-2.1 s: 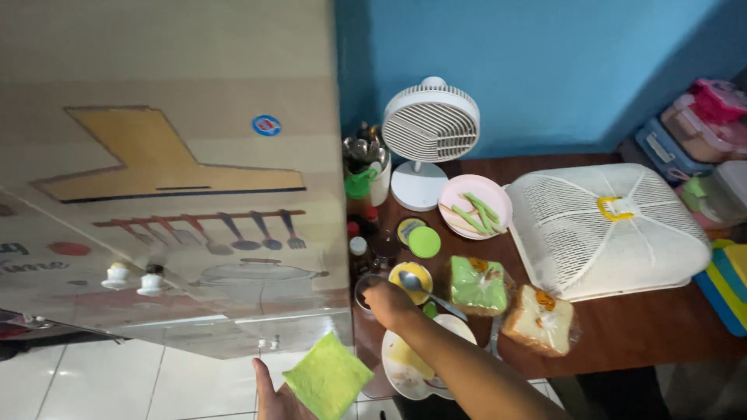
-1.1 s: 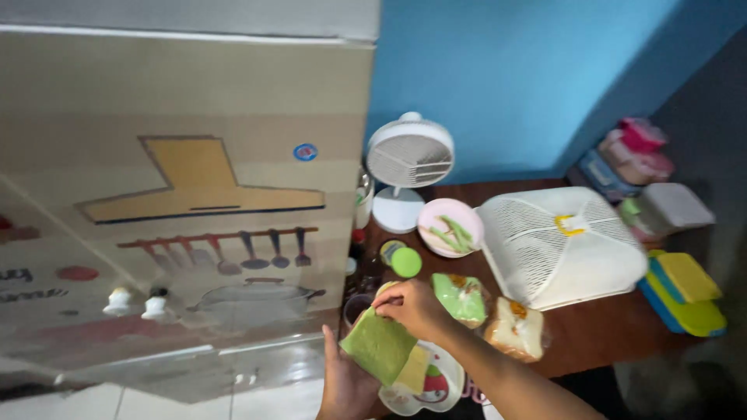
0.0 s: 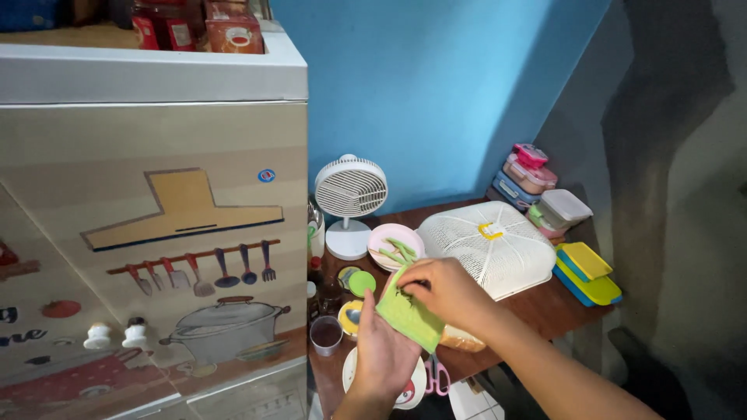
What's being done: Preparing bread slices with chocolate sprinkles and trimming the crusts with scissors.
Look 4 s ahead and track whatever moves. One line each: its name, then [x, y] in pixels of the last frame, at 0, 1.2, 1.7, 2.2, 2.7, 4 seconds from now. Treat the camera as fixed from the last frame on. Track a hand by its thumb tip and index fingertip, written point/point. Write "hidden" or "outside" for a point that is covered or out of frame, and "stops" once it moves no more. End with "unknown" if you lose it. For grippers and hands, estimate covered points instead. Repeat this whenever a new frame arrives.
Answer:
green bread slice: [409, 315] [404, 313] [371, 336] outside [299, 410] [400, 308]
left hand: [368, 291]/[410, 273] [370, 290]/[414, 273] [324, 322]/[371, 304] outside/[270, 415] outside/[287, 389] [372, 294]/[402, 273]
right hand: [406, 291]/[401, 283] [407, 311]/[397, 305] [365, 312]/[360, 308] [331, 345]/[325, 337] [331, 336]/[325, 335] [400, 299]/[392, 295]

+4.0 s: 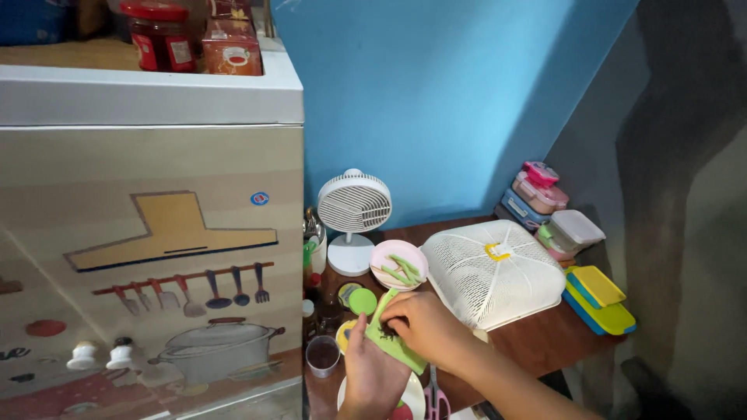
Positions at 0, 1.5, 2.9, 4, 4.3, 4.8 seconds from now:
green bread slice: [391, 334] [393, 347] [382, 336] [275, 417] outside [316, 397]
left hand: [362, 317]/[395, 296] [357, 322]/[397, 303] [347, 320]/[388, 299] outside/[264, 383] outside/[265, 392] [278, 403]/[307, 373]
right hand: [391, 324]/[383, 319] [391, 328]/[385, 321] [393, 345]/[387, 338] [332, 360]/[330, 355] [332, 359]/[330, 357] [339, 337]/[336, 334]

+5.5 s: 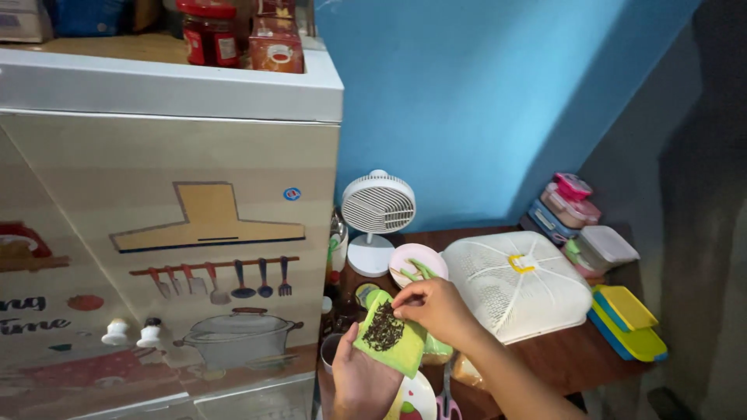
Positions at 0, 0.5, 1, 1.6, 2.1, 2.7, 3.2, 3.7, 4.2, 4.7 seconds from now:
green bread slice: [390, 334] [398, 336] [399, 343] [401, 347] [402, 343] [392, 344] [389, 335] [390, 338] [395, 342] [390, 347]
left hand: [355, 325]/[387, 306] [361, 323]/[397, 305] [363, 330]/[400, 309] [365, 334]/[404, 314] [364, 331]/[398, 312] [364, 329]/[397, 312] [358, 324]/[396, 307] [355, 323]/[393, 304] [362, 328]/[398, 309] [360, 339]/[385, 317]
right hand: [398, 313]/[395, 306] [409, 318]/[405, 310] [398, 306]/[394, 300] [399, 305]/[394, 297] [412, 313]/[407, 304] [402, 337]/[387, 330] [402, 352]/[381, 340] [404, 336]/[394, 322] [402, 320]/[392, 310] [401, 330]/[394, 322]

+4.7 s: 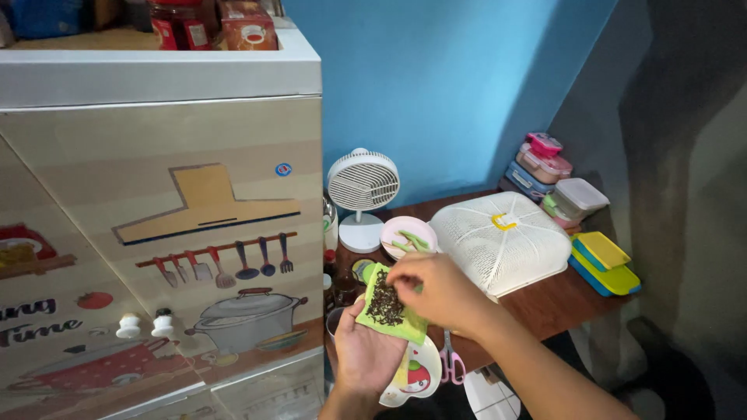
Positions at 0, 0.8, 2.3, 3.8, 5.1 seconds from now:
green bread slice: [390, 304] [397, 309] [437, 281] [385, 362] [421, 360]
pink-handled scissors: [451, 359] [451, 359] [451, 359] [443, 366] [464, 386]
left hand: [361, 301]/[382, 279] [358, 296]/[382, 270] [413, 283]/[442, 274] [393, 351]/[395, 355] [432, 356]/[432, 362]
right hand: [397, 286]/[391, 280] [436, 291]/[427, 285] [434, 290]/[444, 268] [442, 372]/[454, 375] [469, 389]/[475, 400]

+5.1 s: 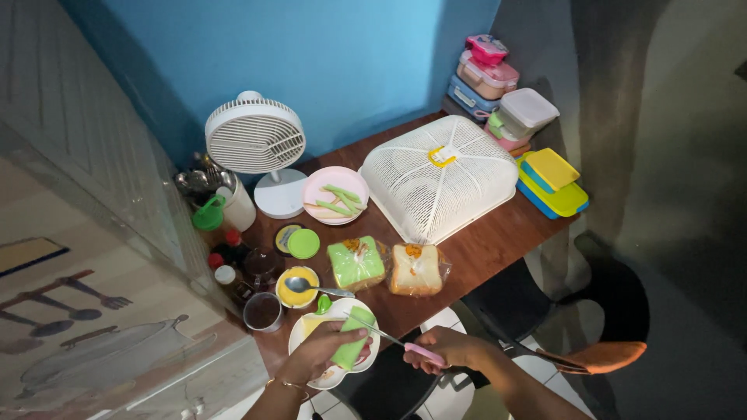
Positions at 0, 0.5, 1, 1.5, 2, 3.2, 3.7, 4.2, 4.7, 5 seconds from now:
green bread slice: [354, 336] [350, 339] [337, 337] [355, 336] [356, 349] stops
buttered white bread slice: [314, 325] [314, 325] [314, 325] [314, 325] [314, 325] [314, 325] [314, 325] [314, 325] [314, 325] [322, 343]
pink-handled scissors: [406, 346] [397, 349] [398, 348] [399, 350] [400, 363] [397, 368] [400, 374] [401, 368] [421, 339] [409, 325]
left hand: [364, 331]/[367, 333] [342, 337]/[346, 337] [327, 334]/[334, 334] [347, 331]/[351, 330] [345, 348]/[349, 349] [347, 346]/[346, 345] [346, 351]/[348, 355] [349, 348]/[342, 345] [334, 347]/[329, 345] [307, 362]/[300, 343]
right hand: [406, 357]/[414, 366] [393, 358]/[414, 369] [399, 355]/[413, 373] [398, 355]/[415, 376] [397, 370]/[416, 386] [396, 375]/[416, 394] [397, 384]/[418, 396] [400, 377]/[421, 390] [423, 354]/[439, 356] [412, 335]/[422, 325]

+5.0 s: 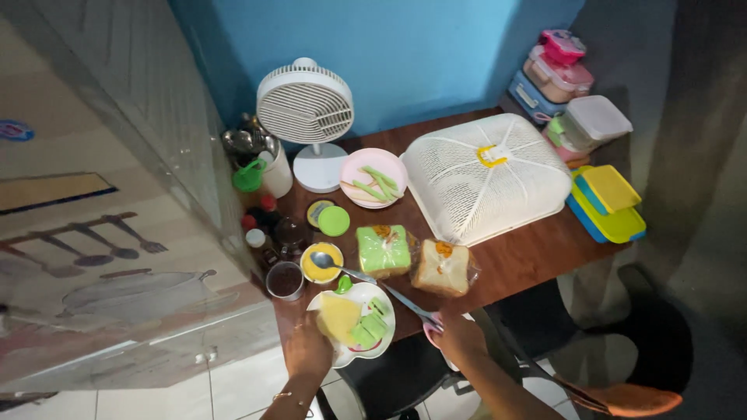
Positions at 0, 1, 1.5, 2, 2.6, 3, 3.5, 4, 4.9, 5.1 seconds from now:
buttered white bread slice: [337, 318] [330, 325] [283, 346] [265, 351] [268, 322] [288, 298] [308, 303] [335, 314] [342, 318] [331, 325]
metal spoon: [338, 267] [334, 264] [315, 270] stops
left hand: [318, 333]/[315, 313] [326, 308]/[321, 301] [255, 337]/[301, 320] [235, 347]/[282, 327] [245, 315]/[283, 296] [259, 277]/[306, 258] [286, 272]/[333, 252] [324, 272]/[371, 253] [321, 286]/[365, 260] [306, 301]/[343, 273]
right hand: [426, 329]/[438, 322] [360, 288]/[364, 284] [292, 285]/[287, 278] [291, 283]/[285, 283] [285, 281]/[283, 276] [306, 266]/[303, 258] [329, 261]/[324, 252] [357, 278]/[352, 271] [354, 293]/[347, 288] [342, 309]/[335, 306]

